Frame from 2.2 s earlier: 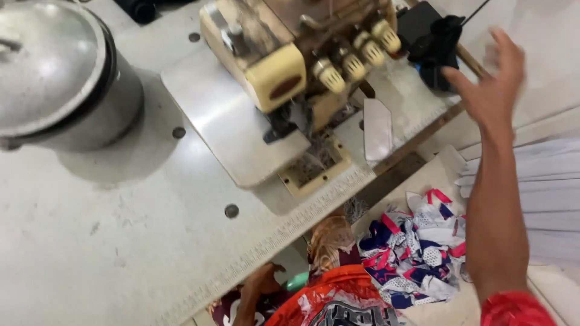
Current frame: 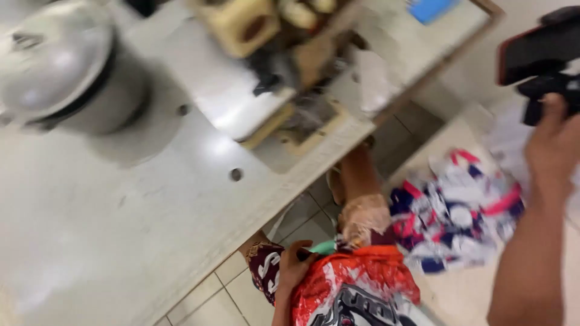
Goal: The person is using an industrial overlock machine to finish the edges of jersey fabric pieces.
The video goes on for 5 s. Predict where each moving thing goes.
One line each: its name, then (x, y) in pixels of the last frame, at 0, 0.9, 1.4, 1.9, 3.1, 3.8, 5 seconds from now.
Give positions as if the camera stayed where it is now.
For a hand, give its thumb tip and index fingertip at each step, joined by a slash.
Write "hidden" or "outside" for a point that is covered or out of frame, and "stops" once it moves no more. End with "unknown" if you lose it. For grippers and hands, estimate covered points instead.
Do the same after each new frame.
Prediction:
smartphone on black holder: (544, 68) (522, 200) (481, 132) (471, 129) stops
right hand: (556, 95)/(557, 106) (531, 200)/(541, 204) (484, 129)/(498, 130) (516, 97)/(518, 95) (493, 121)/(503, 121) (463, 189)/(462, 185) unknown

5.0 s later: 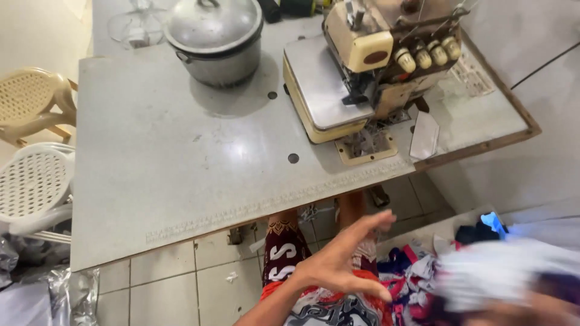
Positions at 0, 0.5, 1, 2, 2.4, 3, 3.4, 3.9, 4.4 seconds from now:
navy, pink and white basketball jersey: hidden (288, 287) (199, 309) (304, 265) (339, 257) (346, 243) (315, 195) (311, 193) (276, 219)
left hand: (381, 290)/(387, 215) (245, 306)/(257, 292) (39, 299)/outside outside (341, 268)/(349, 253) (272, 225)/(285, 230) (189, 155)/(206, 157) (309, 157)/(305, 153) (203, 188)/(204, 195)

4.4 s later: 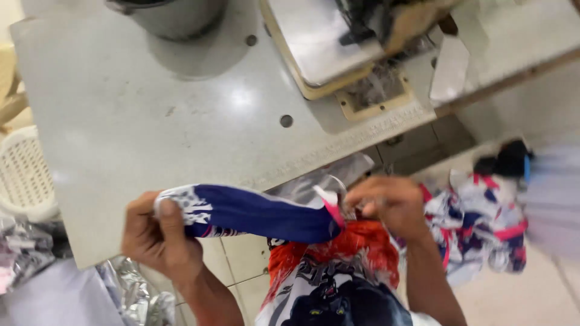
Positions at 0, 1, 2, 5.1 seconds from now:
navy, pink and white basketball jersey: (267, 213) (355, 165) (367, 136) (334, 103)
green plastic chair: hidden (374, 205) (363, 210) hidden
left hand: (166, 202)/(174, 204) (360, 155)/(333, 137) (358, 131)/(346, 132) outside/(314, 21)
right hand: (364, 206)/(354, 198) (388, 223)/(383, 240) (357, 209)/(361, 226) (470, 101)/(455, 89)

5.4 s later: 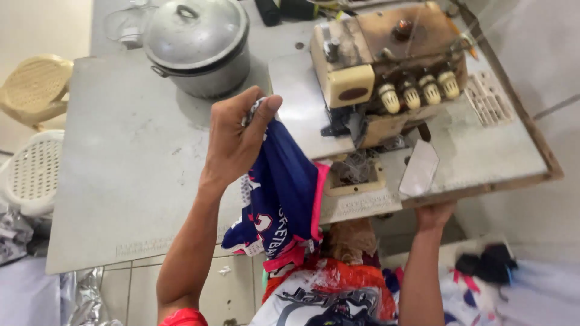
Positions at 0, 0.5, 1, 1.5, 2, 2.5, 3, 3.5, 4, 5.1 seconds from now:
navy, pink and white basketball jersey: (281, 199) (296, 204) (333, 232) (311, 190) (310, 196) (309, 188) (318, 209) (331, 203) (323, 209) (330, 214)
left hand: (277, 100)/(261, 128) (306, 113)/(292, 142) (399, 161)/(382, 166) (295, 99)/(302, 114) (296, 110)/(303, 118) (302, 108)/(311, 117) (325, 171)/(307, 170) (367, 199)/(339, 190) (352, 176)/(343, 181) (353, 190)/(351, 190)
right hand: (467, 187)/(455, 167) (472, 178)/(472, 164) (398, 202)/(379, 153) (369, 176)/(377, 173) (384, 191)/(360, 164) (336, 183)/(338, 152) (345, 180)/(358, 183) (390, 173)/(373, 178) (365, 170)/(362, 176) (362, 194)/(360, 189)

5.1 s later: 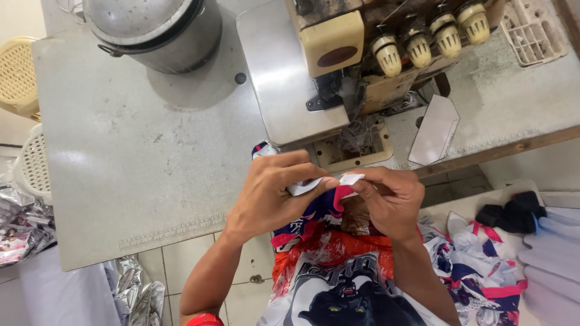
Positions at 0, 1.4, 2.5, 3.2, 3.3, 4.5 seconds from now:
navy, pink and white basketball jersey: (313, 210) (318, 162) (313, 155) (310, 152) (311, 152) (289, 162)
left hand: (336, 183)/(334, 183) (323, 91)/(312, 105) (336, 144)/(327, 115) (317, 119)/(316, 93) (316, 118)/(314, 91) (195, 87)/(164, 61)
right hand: (352, 179)/(349, 173) (334, 143)/(339, 165) (341, 157)/(337, 161) (335, 151)/(331, 146) (334, 151)/(331, 144) (333, 174)/(355, 191)

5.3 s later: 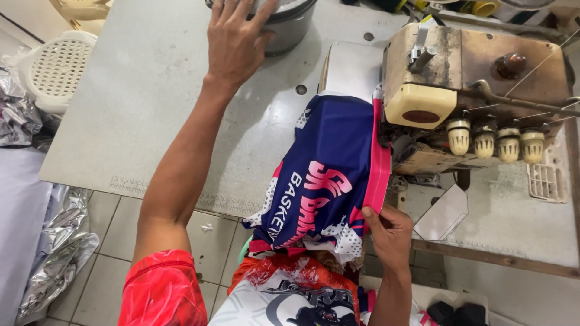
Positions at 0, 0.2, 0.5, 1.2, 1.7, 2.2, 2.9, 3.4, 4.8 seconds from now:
navy, pink and white basketball jersey: (326, 177) (326, 176) (328, 175) (331, 175) (320, 171) (326, 171) (339, 163) (345, 152) (338, 161)
metal cooking pot with lid: (276, 18) (271, 13) (269, 9) (272, 24) (272, 24) (272, 24) (272, 24) (272, 24) hidden
left hand: (272, 31)/outside (265, 21)/outside (255, 15)/outside (293, 130)/(280, 119) (297, 160)/(291, 161) (285, 179)/(281, 176) (380, 167)/(378, 138) (380, 135)/(384, 107) (377, 152)/(368, 122)
right hand: (364, 209)/(364, 225) (370, 209)/(365, 225) (370, 207)/(363, 216) (352, 228)/(364, 238) (357, 272)/(366, 263) (374, 197)/(369, 200) (367, 227)/(361, 223) (372, 208)/(372, 200) (374, 215)/(364, 207)

